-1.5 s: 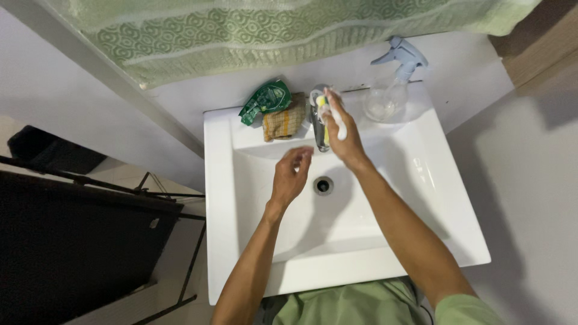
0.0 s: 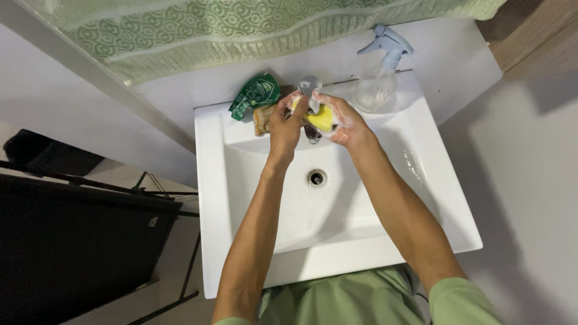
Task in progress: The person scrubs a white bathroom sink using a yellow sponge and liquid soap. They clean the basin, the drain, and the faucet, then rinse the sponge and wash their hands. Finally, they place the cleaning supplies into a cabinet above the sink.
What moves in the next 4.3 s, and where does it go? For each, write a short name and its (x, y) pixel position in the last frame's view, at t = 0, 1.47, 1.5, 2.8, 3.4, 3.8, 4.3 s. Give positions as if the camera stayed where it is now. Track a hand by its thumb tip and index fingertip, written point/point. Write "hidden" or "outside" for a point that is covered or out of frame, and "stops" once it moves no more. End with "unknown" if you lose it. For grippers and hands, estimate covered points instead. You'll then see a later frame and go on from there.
yellow and green sponge: (316, 116) (318, 132) (315, 129) (316, 131) (314, 127) (314, 115) (315, 120)
left hand: (305, 101)/(302, 94) (303, 126)/(306, 116) (300, 126)/(305, 115) (306, 135)/(302, 129) (303, 129)/(302, 122) (303, 111)/(303, 104) (303, 122)/(301, 113)
right hand: (315, 92)/(307, 94) (317, 135)/(317, 118) (315, 136)/(314, 119) (325, 135)/(320, 126) (324, 131)/(322, 125) (326, 118)/(323, 107) (329, 124)/(323, 116)

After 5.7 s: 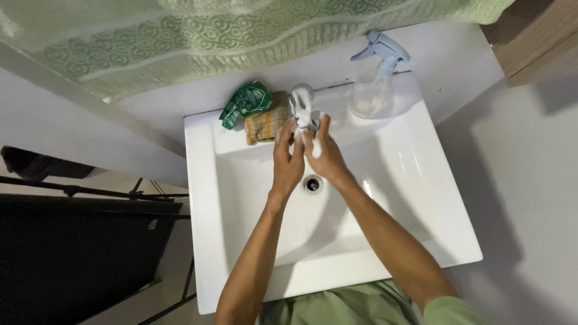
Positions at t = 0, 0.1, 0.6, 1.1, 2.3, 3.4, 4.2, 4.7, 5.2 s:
yellow and green sponge: (305, 132) (305, 134) (306, 135) (300, 148) (301, 147) (308, 148) (300, 135) (304, 134) (305, 141)
left hand: (299, 138)/(295, 121) (298, 140)/(296, 125) (294, 143)/(291, 129) (289, 147)/(286, 131) (298, 155)/(306, 152) (296, 148)/(298, 147) (295, 144)/(295, 131) (287, 140)/(297, 142) (289, 151)/(305, 151)
right hand: (306, 133)/(318, 116) (304, 139)/(322, 120) (299, 142)/(310, 125) (320, 134)/(315, 137) (290, 154)/(295, 148) (325, 138)/(327, 125) (319, 137)/(308, 146) (322, 128)/(304, 137) (313, 134)/(296, 146)

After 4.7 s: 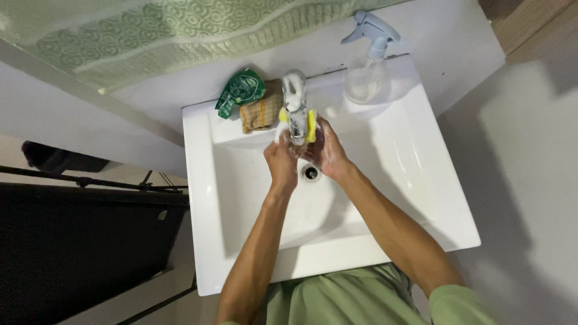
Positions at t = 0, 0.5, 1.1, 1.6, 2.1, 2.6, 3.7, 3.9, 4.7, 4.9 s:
left hand: (285, 131)/(294, 133) (286, 142)/(302, 142) (271, 140)/(285, 150) (265, 138)/(280, 146) stops
right hand: (320, 119)/(302, 128) (309, 124)/(293, 136) (307, 109)/(297, 119) (295, 116)/(290, 115) (299, 106)/(293, 122) (296, 108)/(290, 122) (304, 105)/(293, 114) (298, 110)/(294, 120) (296, 116)/(293, 127) (297, 103)/(291, 114)

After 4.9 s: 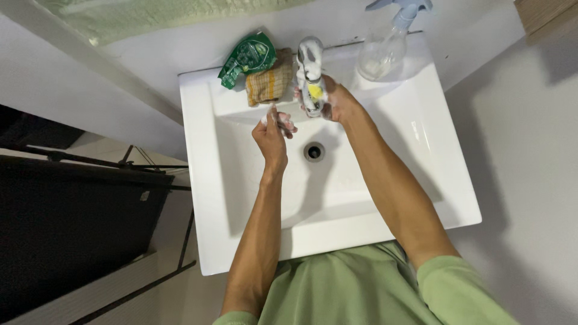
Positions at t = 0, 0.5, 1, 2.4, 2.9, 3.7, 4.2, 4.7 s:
yellow and green sponge: (314, 92) (315, 97) (315, 98) (310, 128) (294, 106) (314, 95) (323, 96) (317, 96)
left hand: (272, 109)/(286, 119) (273, 110)/(286, 120) (270, 109)/(285, 118) (306, 135)/(308, 128) (283, 93)/(283, 83) (320, 99)/(312, 104) (325, 108)/(319, 110) (315, 99)/(309, 105)
right hand: (305, 74)/(298, 86) (308, 78)/(300, 86) (310, 78)/(300, 88) (320, 115)/(311, 136) (305, 121)/(312, 118) (305, 130)/(313, 123) (307, 129)/(309, 123) (302, 133)/(306, 124)

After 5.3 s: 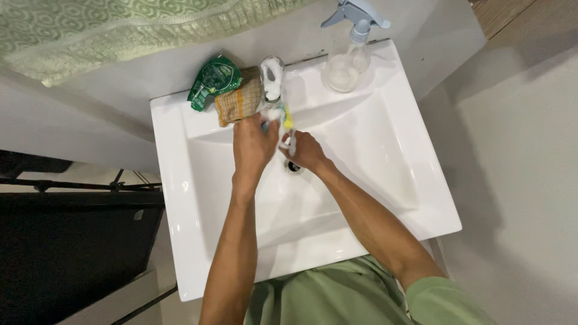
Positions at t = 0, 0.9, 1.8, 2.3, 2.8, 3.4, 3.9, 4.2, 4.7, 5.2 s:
yellow and green sponge: (278, 117) (276, 104) (271, 131) (285, 157) (304, 151) (290, 182) (274, 183) (303, 172) (287, 213) (293, 166)
left hand: (275, 120)/(269, 124) (276, 100)/(272, 101) (270, 137)/(271, 132) (283, 172)/(277, 147) (251, 155)/(250, 149) (249, 155)/(246, 155) (252, 153)/(249, 155) (252, 156)/(251, 151) (260, 164)/(261, 157) (260, 166)/(263, 161)
right hand: (281, 149)/(287, 143) (280, 148)/(289, 144) (287, 141)/(293, 137) (289, 154)/(292, 141) (309, 147)/(309, 139) (296, 181)/(287, 178) (284, 184)/(283, 180) (312, 170)/(308, 167) (291, 202)/(286, 201) (301, 161)/(297, 160)

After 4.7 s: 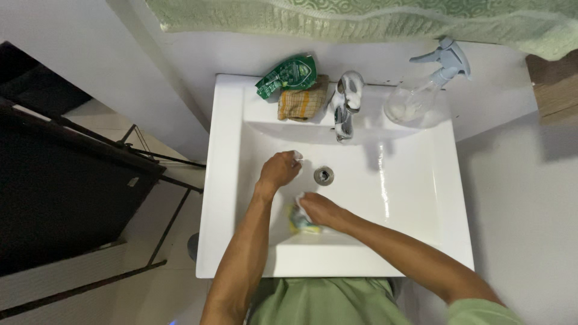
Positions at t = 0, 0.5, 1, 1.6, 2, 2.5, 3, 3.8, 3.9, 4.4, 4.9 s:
yellow and green sponge: (303, 219) (323, 176) (306, 195) (298, 191) (328, 162) (326, 187) (336, 206) (281, 148) (279, 171) (279, 171) (269, 233)
left hand: (298, 165)/(299, 158) (296, 166)/(299, 163) (294, 173)/(295, 172) (296, 163)/(300, 155) (305, 173)/(306, 167) (318, 195)/(323, 173) (330, 218)/(342, 208) (277, 156)/(274, 152) (275, 177)/(269, 172) (269, 177)/(267, 177) (257, 228)/(255, 228)
right hand: (310, 210)/(305, 207) (332, 173)/(329, 171) (315, 205)/(313, 192) (313, 201)/(312, 200) (339, 179)/(337, 163) (332, 207)/(330, 194) (372, 176)/(368, 167) (367, 180)/(363, 172) (368, 180)/(363, 172) (363, 181)/(359, 172) (363, 182)/(358, 173)

